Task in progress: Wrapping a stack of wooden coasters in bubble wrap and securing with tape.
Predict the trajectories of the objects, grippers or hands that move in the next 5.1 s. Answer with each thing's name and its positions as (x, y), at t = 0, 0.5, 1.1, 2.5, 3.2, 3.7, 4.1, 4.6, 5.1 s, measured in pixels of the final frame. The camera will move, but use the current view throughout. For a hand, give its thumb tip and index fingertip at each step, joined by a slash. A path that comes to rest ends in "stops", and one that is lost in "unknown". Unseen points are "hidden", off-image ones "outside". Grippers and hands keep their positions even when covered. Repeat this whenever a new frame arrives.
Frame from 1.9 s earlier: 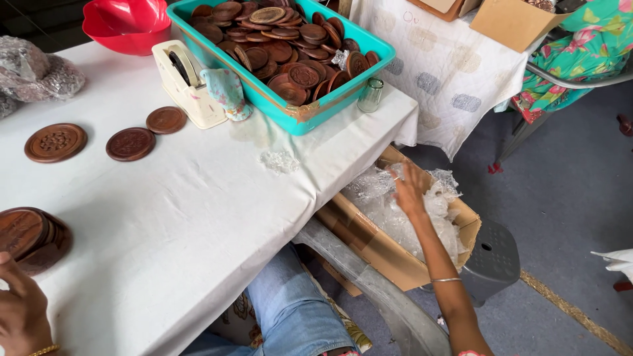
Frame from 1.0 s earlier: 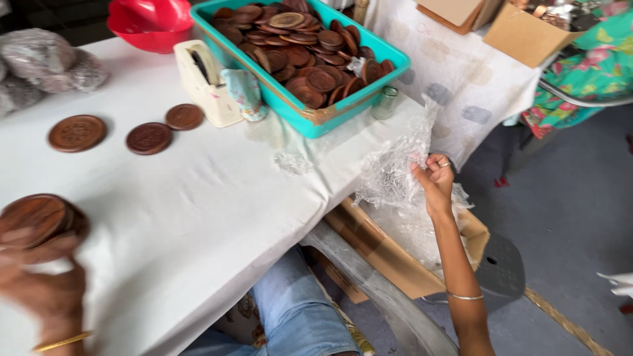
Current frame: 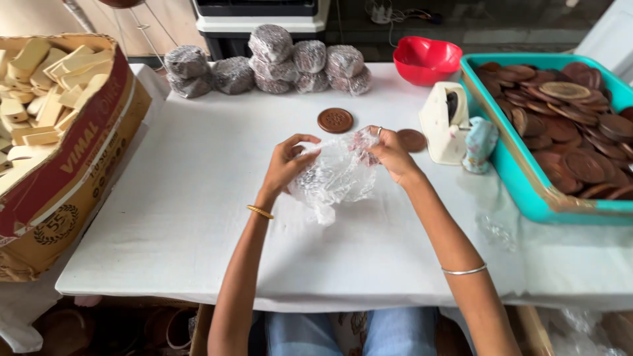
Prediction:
clear bubble wrap sheet: (333, 173) (320, 158) (320, 175) (364, 156) (369, 153) (372, 166) (367, 179) (376, 185) (369, 193)
left hand: (316, 149)/(315, 142) (280, 139)/(281, 151) (283, 146)/(280, 163) (313, 162)/(318, 162) (337, 177)/(333, 171) (342, 172)/(343, 177) (348, 178)/(351, 181) (356, 184)/(358, 191) (351, 181)/(353, 189)
right hand: (359, 140)/(355, 140) (363, 120)/(364, 141) (350, 162)/(353, 159) (408, 150)/(411, 156) (360, 194)/(379, 160) (373, 180)/(371, 180) (374, 177)/(374, 168) (370, 187)/(367, 184) (372, 186)/(371, 163)

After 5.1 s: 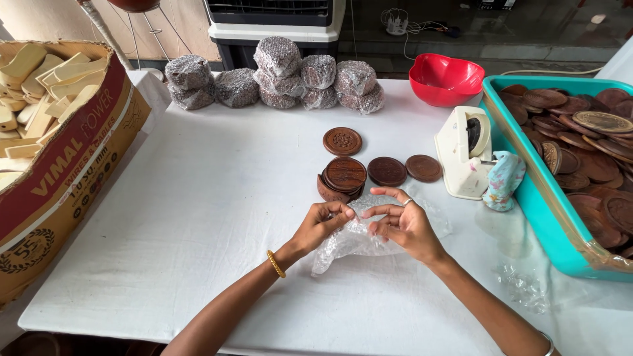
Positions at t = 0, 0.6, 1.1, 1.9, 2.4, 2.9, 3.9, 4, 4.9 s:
clear bubble wrap sheet: (371, 229) (368, 236) (367, 245) (366, 262) (368, 281) (367, 284) (363, 297) (358, 296) (362, 307)
left hand: (351, 214)/(354, 222) (361, 233)/(362, 231) (365, 230)/(364, 222) (349, 208)/(352, 215) (350, 206)/(349, 215) (347, 204)/(347, 215) (368, 242)/(362, 249) stops
right hand: (375, 224)/(373, 195) (377, 220)/(374, 205) (379, 220)/(382, 205) (369, 233)/(375, 225) (374, 230)/(385, 209) (373, 228)/(372, 223) (476, 206)/(479, 202) (485, 218)/(487, 214) (501, 265)/(511, 233)

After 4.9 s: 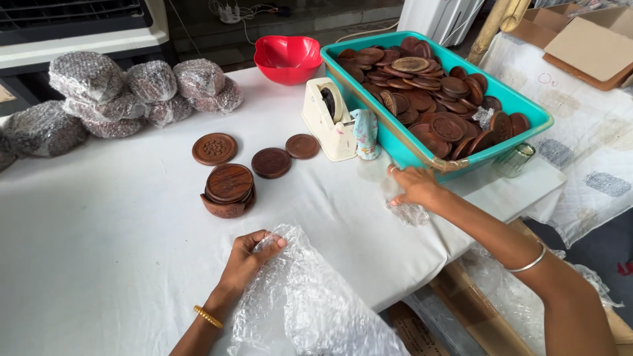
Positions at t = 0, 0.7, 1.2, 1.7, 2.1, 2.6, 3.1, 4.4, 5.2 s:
clear bubble wrap sheet: (302, 302) (312, 286) (290, 279) (290, 282) (291, 284) (291, 283) (277, 265) (270, 276) (264, 278)
left hand: (284, 242)/(282, 252) (263, 236)/(256, 232) (255, 225)/(253, 229) (255, 226)/(257, 224) (261, 228)/(260, 226) (259, 227)/(256, 222) (237, 222)/(226, 218) (225, 217)/(225, 211) (226, 213)/(228, 210)
right hand: (392, 205)/(389, 177) (257, 230)/(256, 223) (262, 209)/(262, 213) (257, 234)/(248, 209) (268, 199)/(265, 206) (264, 216)/(262, 212) (273, 195)/(271, 192) (271, 195)/(271, 205) (275, 203)/(274, 179)

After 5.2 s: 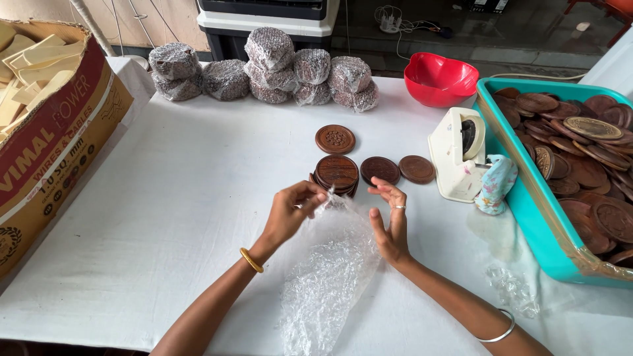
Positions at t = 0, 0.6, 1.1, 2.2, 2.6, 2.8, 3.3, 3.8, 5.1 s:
clear bubble wrap sheet: (328, 272) (328, 286) (325, 278) (322, 283) (322, 286) (318, 288) (314, 293) (366, 303) (339, 307)
left hand: (322, 197)/(325, 196) (334, 204)/(335, 198) (344, 218)/(348, 220) (349, 226)/(349, 229) (354, 242)/(347, 236) (352, 242)/(347, 236) (353, 245)/(355, 234) (359, 239)/(358, 231) (342, 237)/(341, 231)
right hand: (372, 210)/(379, 187) (351, 233)/(355, 231) (359, 221)/(368, 204) (362, 225)/(360, 216) (362, 231)/(362, 225) (363, 232)/(364, 227) (379, 206)/(374, 208) (374, 214)/(373, 215) (501, 284)/(504, 281)

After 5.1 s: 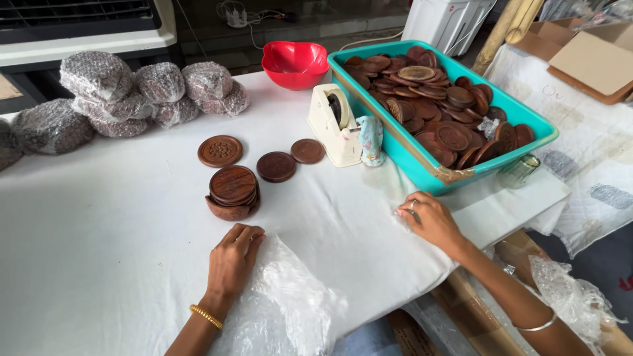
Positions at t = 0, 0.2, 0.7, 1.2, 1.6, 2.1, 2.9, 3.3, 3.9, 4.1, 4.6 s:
clear bubble wrap sheet: (285, 302) (278, 305) (274, 305) (278, 267) (286, 233) (291, 234) (306, 269) (300, 263) (301, 247) (299, 246) (279, 269)
left hand: (262, 238)/(259, 233) (258, 233)/(256, 228) (256, 232)/(244, 211) (260, 241)/(250, 211) (240, 224)/(239, 225) (226, 213)/(234, 216) (259, 227)/(261, 229) (245, 227)/(244, 229) (213, 214)/(215, 212) (211, 211)/(214, 212) (206, 206)/(207, 204)
right hand: (400, 214)/(402, 210) (396, 224)/(400, 211) (250, 252)/(241, 219) (277, 175)/(277, 173) (305, 152)/(305, 155) (304, 165)/(310, 168) (273, 201)/(274, 209) (276, 204)/(277, 207) (281, 196)/(282, 197) (281, 197)/(285, 198) (285, 203)/(257, 223)

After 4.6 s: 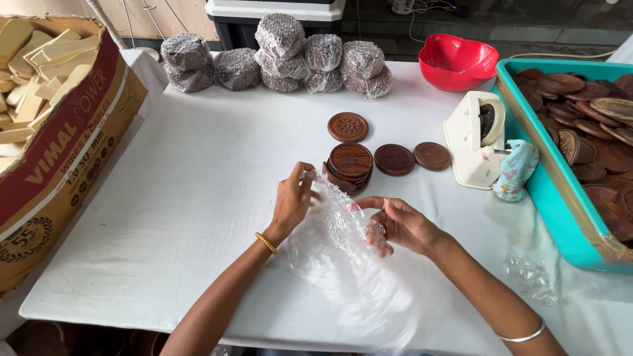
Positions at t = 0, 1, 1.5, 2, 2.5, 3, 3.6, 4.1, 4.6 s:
clear bubble wrap sheet: (354, 259) (336, 233) (338, 220) (355, 167) (342, 166) (345, 176) (346, 175) (350, 179) (362, 197)
stack of wooden coasters in holder: (349, 167) (349, 167) (349, 167) (349, 167) (348, 172) (345, 171) (346, 171) (350, 177) (363, 185)
left hand: (313, 172)/(314, 171) (310, 167)/(349, 194) (303, 199)/(312, 190) (300, 129)/(292, 123) (348, 170)/(336, 146) (346, 201)/(329, 141) (343, 211)/(323, 143) (343, 210)/(331, 155) (349, 171)/(335, 194)
right hand: (388, 202)/(353, 208) (383, 181)/(386, 182) (396, 169)/(398, 175) (411, 145)/(417, 157) (374, 145)/(377, 129) (348, 187)/(347, 139) (352, 205)/(354, 139) (352, 211)/(362, 151) (373, 170)/(381, 167)

